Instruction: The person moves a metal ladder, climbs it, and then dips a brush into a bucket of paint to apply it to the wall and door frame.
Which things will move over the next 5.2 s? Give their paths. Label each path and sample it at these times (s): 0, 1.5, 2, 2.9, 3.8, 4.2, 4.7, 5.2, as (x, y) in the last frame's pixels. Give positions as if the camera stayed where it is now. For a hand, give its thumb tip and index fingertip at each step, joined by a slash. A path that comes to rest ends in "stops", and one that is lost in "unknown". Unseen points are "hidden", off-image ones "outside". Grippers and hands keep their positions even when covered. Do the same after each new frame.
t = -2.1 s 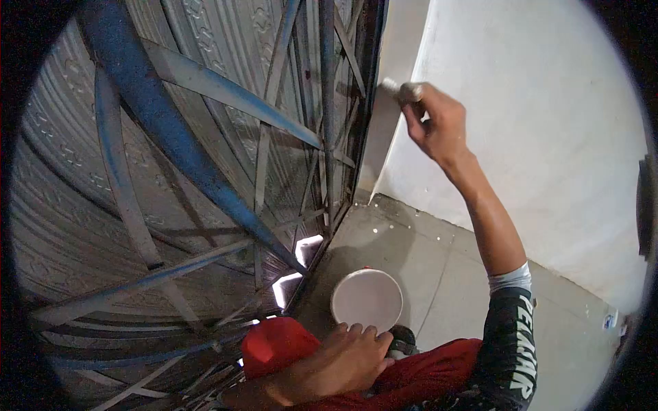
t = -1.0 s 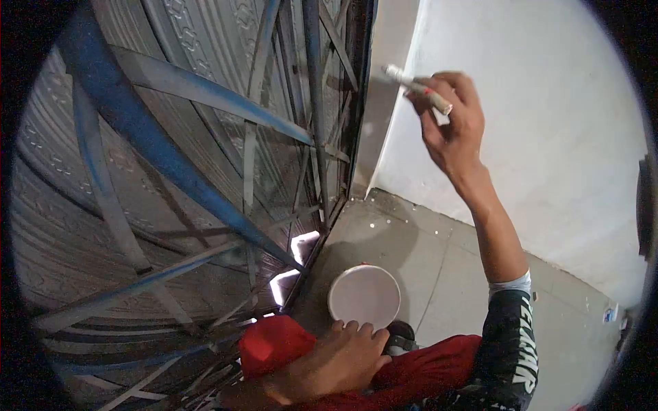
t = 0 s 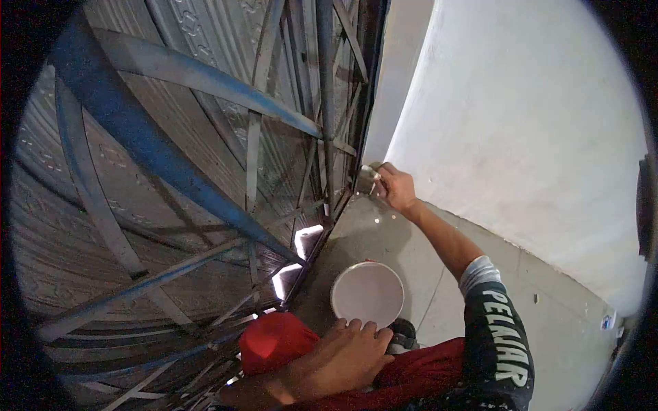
paintbrush: (370, 174) (387, 162) (397, 156) (375, 185) (430, 88) (405, 180) (385, 199) (379, 194)
right hand: (376, 178)/(374, 169) (389, 166)/(391, 165) (403, 161)/(398, 154) (379, 188)/(382, 184) (423, 91)/(428, 80) (410, 171)/(409, 172) (387, 202)/(388, 194) (380, 199)/(378, 192)

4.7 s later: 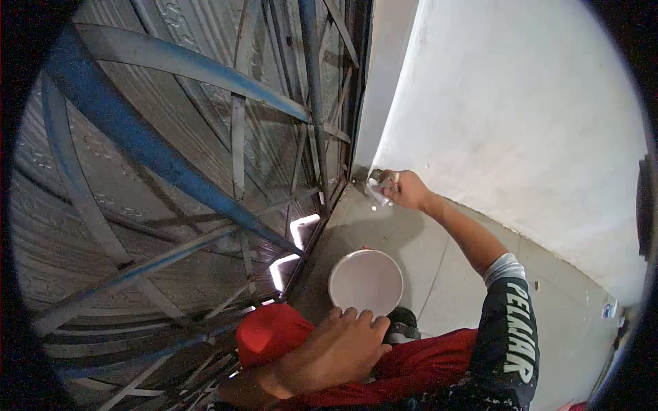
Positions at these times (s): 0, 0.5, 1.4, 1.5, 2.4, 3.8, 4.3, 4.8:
paintbrush: (380, 185) (375, 181) (366, 177) (367, 173) (367, 175) (367, 164) (362, 177) (376, 162)
right hand: (382, 188)/(384, 181) (376, 185)/(374, 178) (367, 178)/(366, 171) (370, 174)/(368, 167) (369, 177)/(367, 170) (371, 166)/(367, 157) (367, 181)/(363, 172) (379, 167)/(376, 158)

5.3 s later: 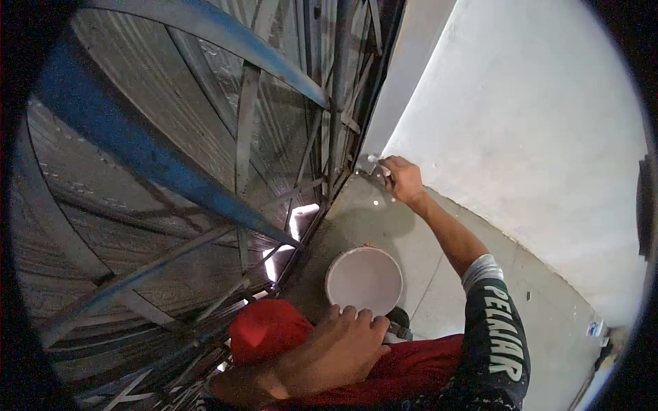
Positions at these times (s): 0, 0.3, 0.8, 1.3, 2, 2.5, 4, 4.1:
paintbrush: (380, 166) (388, 163) (384, 167) (371, 170) (404, 106) (477, 73) (468, 70) (449, 92)
right hand: (386, 169)/(382, 162) (391, 171)/(388, 159) (386, 170)/(384, 162) (371, 172)/(373, 164) (413, 113)/(409, 105) (475, 79)/(477, 69) (461, 92)/(464, 82) (456, 107)/(456, 97)

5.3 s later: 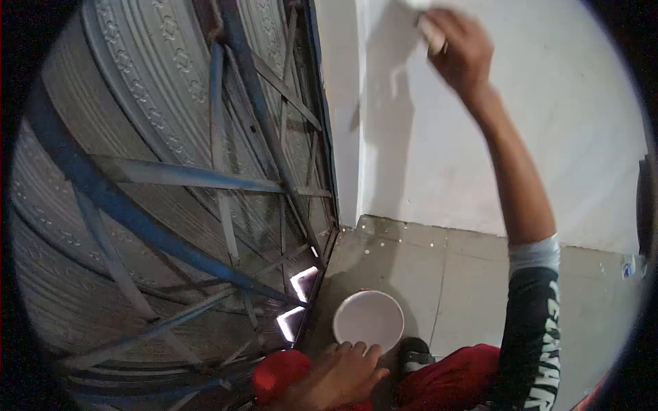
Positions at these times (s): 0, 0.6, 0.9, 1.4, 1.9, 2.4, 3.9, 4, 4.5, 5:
paintbrush: (429, 29) (381, 183) (387, 216) (393, 220) (392, 221) (392, 228) (370, 245) (369, 248) (369, 256) (369, 263)
right hand: (431, 26)/(425, 16) (381, 186)/(381, 177) (385, 220)/(390, 214) (391, 222)/(396, 217) (390, 224)/(395, 218) (390, 226)/(398, 224) (381, 219)/(378, 223) (380, 221)/(379, 226) unknown

